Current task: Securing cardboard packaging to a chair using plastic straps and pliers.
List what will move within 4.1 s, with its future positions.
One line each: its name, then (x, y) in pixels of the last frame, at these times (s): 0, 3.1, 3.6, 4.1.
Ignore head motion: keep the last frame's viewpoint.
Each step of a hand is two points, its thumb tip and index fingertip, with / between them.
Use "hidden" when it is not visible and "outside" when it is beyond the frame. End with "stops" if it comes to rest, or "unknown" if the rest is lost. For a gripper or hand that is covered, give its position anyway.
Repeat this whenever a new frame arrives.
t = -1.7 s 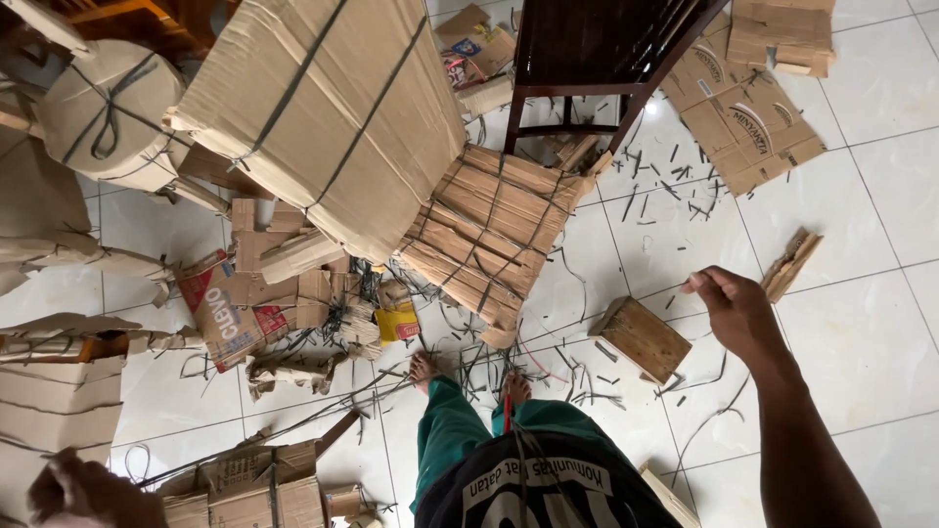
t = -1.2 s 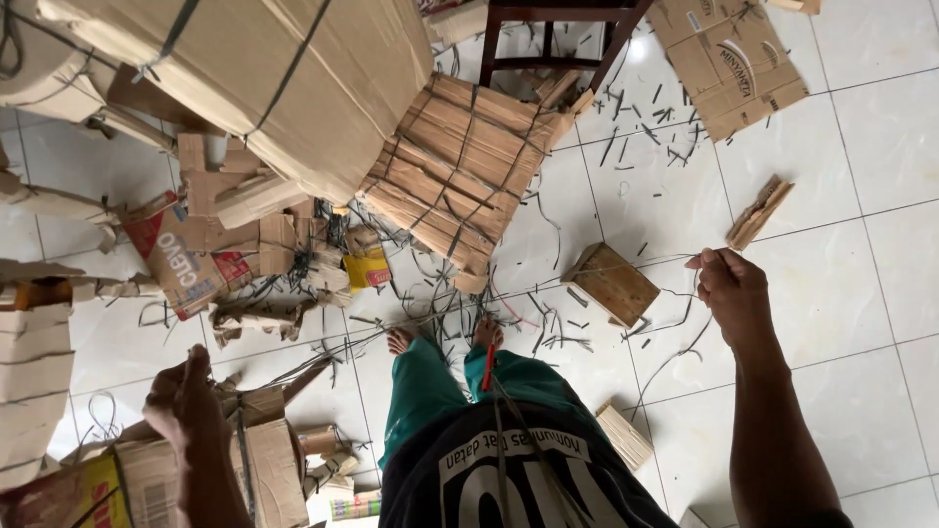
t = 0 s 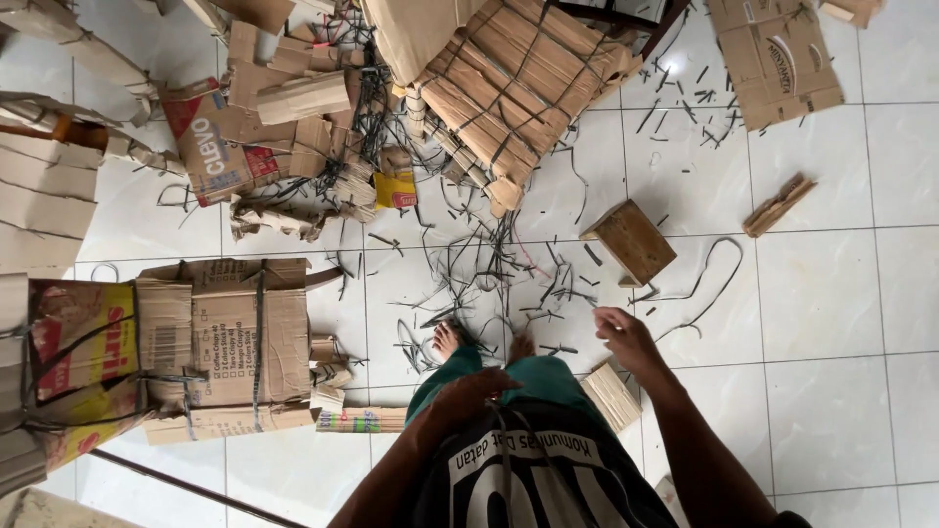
dark plastic tying strap: hidden (685, 231) (676, 250) (649, 265)
left hand: (495, 404)/(520, 387) (489, 463)/(453, 439) (482, 381)/(472, 324) (388, 289)/(376, 307)
right hand: (598, 320)/(595, 314) (703, 251)/(706, 227) (727, 286)/(706, 249) outside

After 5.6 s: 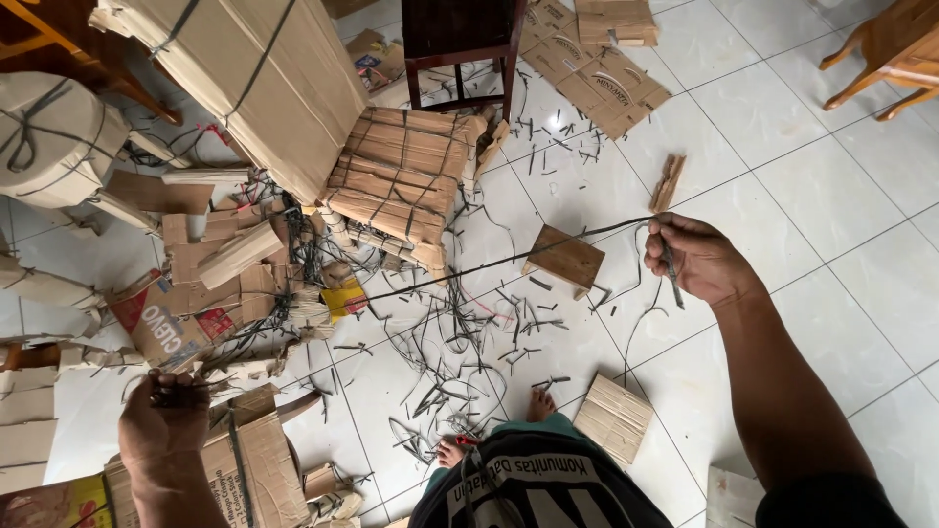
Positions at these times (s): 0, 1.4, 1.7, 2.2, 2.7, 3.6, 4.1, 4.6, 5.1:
dark plastic tying strap: (440, 279) (405, 333) (421, 328) (450, 333) (437, 332) (445, 336) (439, 338) (440, 340) (434, 333)
left hand: (154, 379)/(152, 377) (410, 336)/(415, 333) (402, 328)/(402, 335) (447, 341)/(454, 342) (418, 313)/(423, 324) (434, 345)/(444, 347) (435, 354)/(442, 359) (395, 342)/(399, 343) (383, 341)/(385, 337)
right hand: (663, 233)/(655, 233) (422, 353)/(423, 353) (448, 332)/(446, 343) (461, 324)/(459, 345) (465, 333)/(460, 333) (447, 348)/(444, 352) (452, 357)/(461, 365) (493, 307)/(488, 312) (483, 325)/(491, 338)

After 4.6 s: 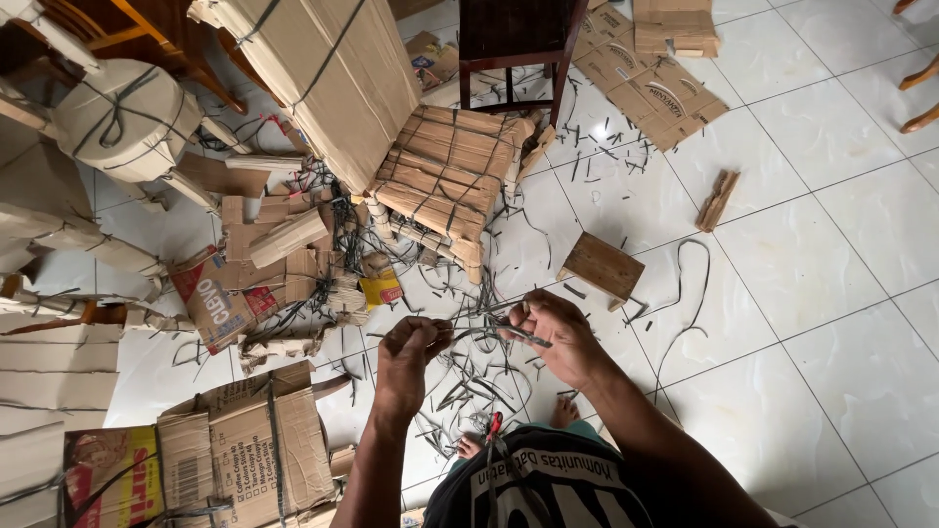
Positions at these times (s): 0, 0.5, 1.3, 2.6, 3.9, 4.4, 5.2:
dark plastic tying strap: (477, 330) (473, 322) (455, 296) (415, 290) outside outside outside
left hand: (433, 328)/(437, 330) (423, 325)/(425, 322) (250, 333)/(247, 336) (395, 312)/(403, 331) outside/(169, 11) outside outside
right hand: (532, 302)/(527, 308) (521, 319)/(528, 333) (647, 268)/(637, 274) (446, 277)/(444, 280) outside/(450, 10) outside outside

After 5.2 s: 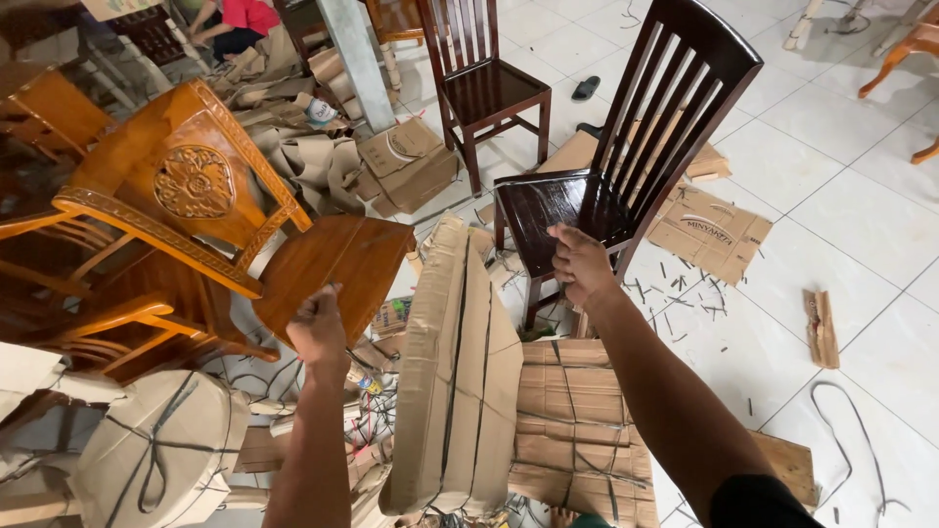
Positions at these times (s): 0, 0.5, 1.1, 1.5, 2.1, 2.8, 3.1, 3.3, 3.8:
dark plastic tying strap: (462, 213) (496, 293) (508, 328) (525, 373) (506, 463) (491, 507) (490, 512) (493, 513) (508, 510)
left hand: (334, 288)/(339, 289) (404, 410)/(401, 409) (422, 461)/(417, 447) (429, 517)/(430, 495) outside outside outside outside (486, 522)/(503, 519)
right hand: (560, 227)/(552, 234) (537, 341)/(536, 346) (525, 363)/(521, 364) (547, 399)/(535, 404) (508, 497)/(496, 510) (487, 513)/outside outside (496, 521)/outside outside

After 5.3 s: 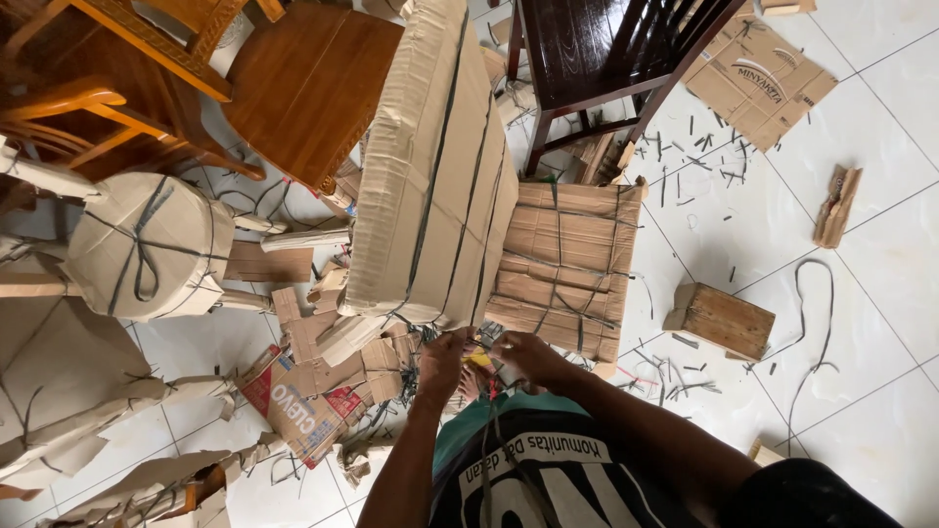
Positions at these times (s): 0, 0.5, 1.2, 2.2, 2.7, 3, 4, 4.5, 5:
dark plastic tying strap: (477, 333) (484, 333) (476, 333) (477, 336) (477, 327) (482, 332) (460, 326) (571, 281) (562, 299)
left hand: (470, 333)/(478, 335) (473, 337)/(471, 332) (480, 353)/(479, 348) (462, 345)/(468, 344) (481, 345)/(471, 329) (488, 338)/(492, 346) (433, 340)/(431, 349) (336, 396)/(341, 410) (421, 363)/(421, 374)
right hand: (490, 348)/(491, 353) (505, 334)/(503, 339) (492, 337)/(475, 325) (484, 334)/(494, 342) (485, 328)/(500, 343) (483, 327)/(496, 346) (499, 324)/(485, 323) (633, 274)/(609, 263) (586, 311)/(574, 308)

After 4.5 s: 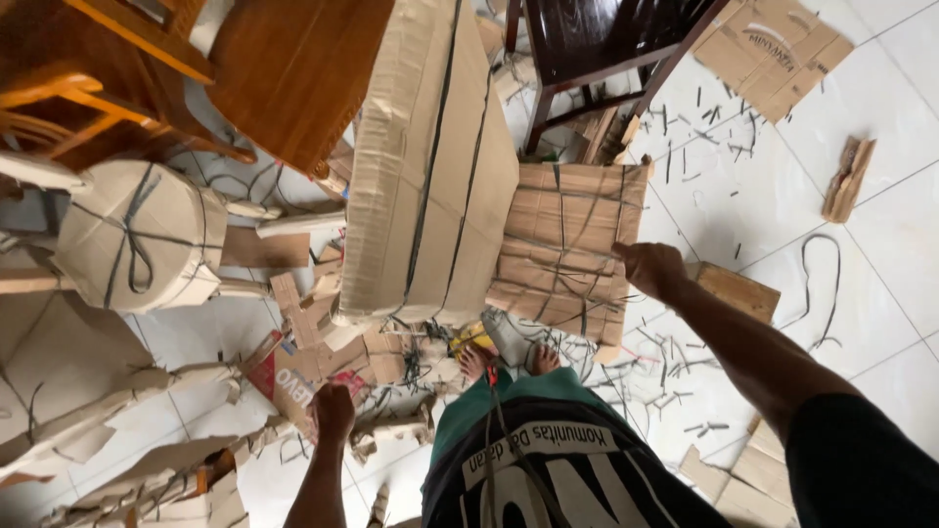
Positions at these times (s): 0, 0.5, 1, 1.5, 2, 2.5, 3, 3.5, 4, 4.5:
dark plastic tying strap: (572, 270) (563, 292) (542, 317) (571, 315) (614, 315) (628, 391) (561, 467) (589, 392) (571, 395) (550, 432)
left hand: (335, 389)/(341, 403) (419, 360)/(419, 370) (362, 365)/(376, 366) (335, 450)/(331, 414) (360, 412)/(383, 409) (477, 438)/(501, 438) (518, 383)/(541, 376) (550, 406)/(564, 411) (551, 429)/(559, 410) (538, 420)/(567, 423)
right hand: (636, 263)/(611, 251) (587, 303)/(575, 299) (560, 311)/(548, 304) (589, 306)/(587, 299) (648, 332)/(633, 338) (668, 414)/(647, 425) (609, 506)/(603, 510) (626, 414)/(601, 393) (587, 398)/(572, 415) (548, 447)/(541, 473)

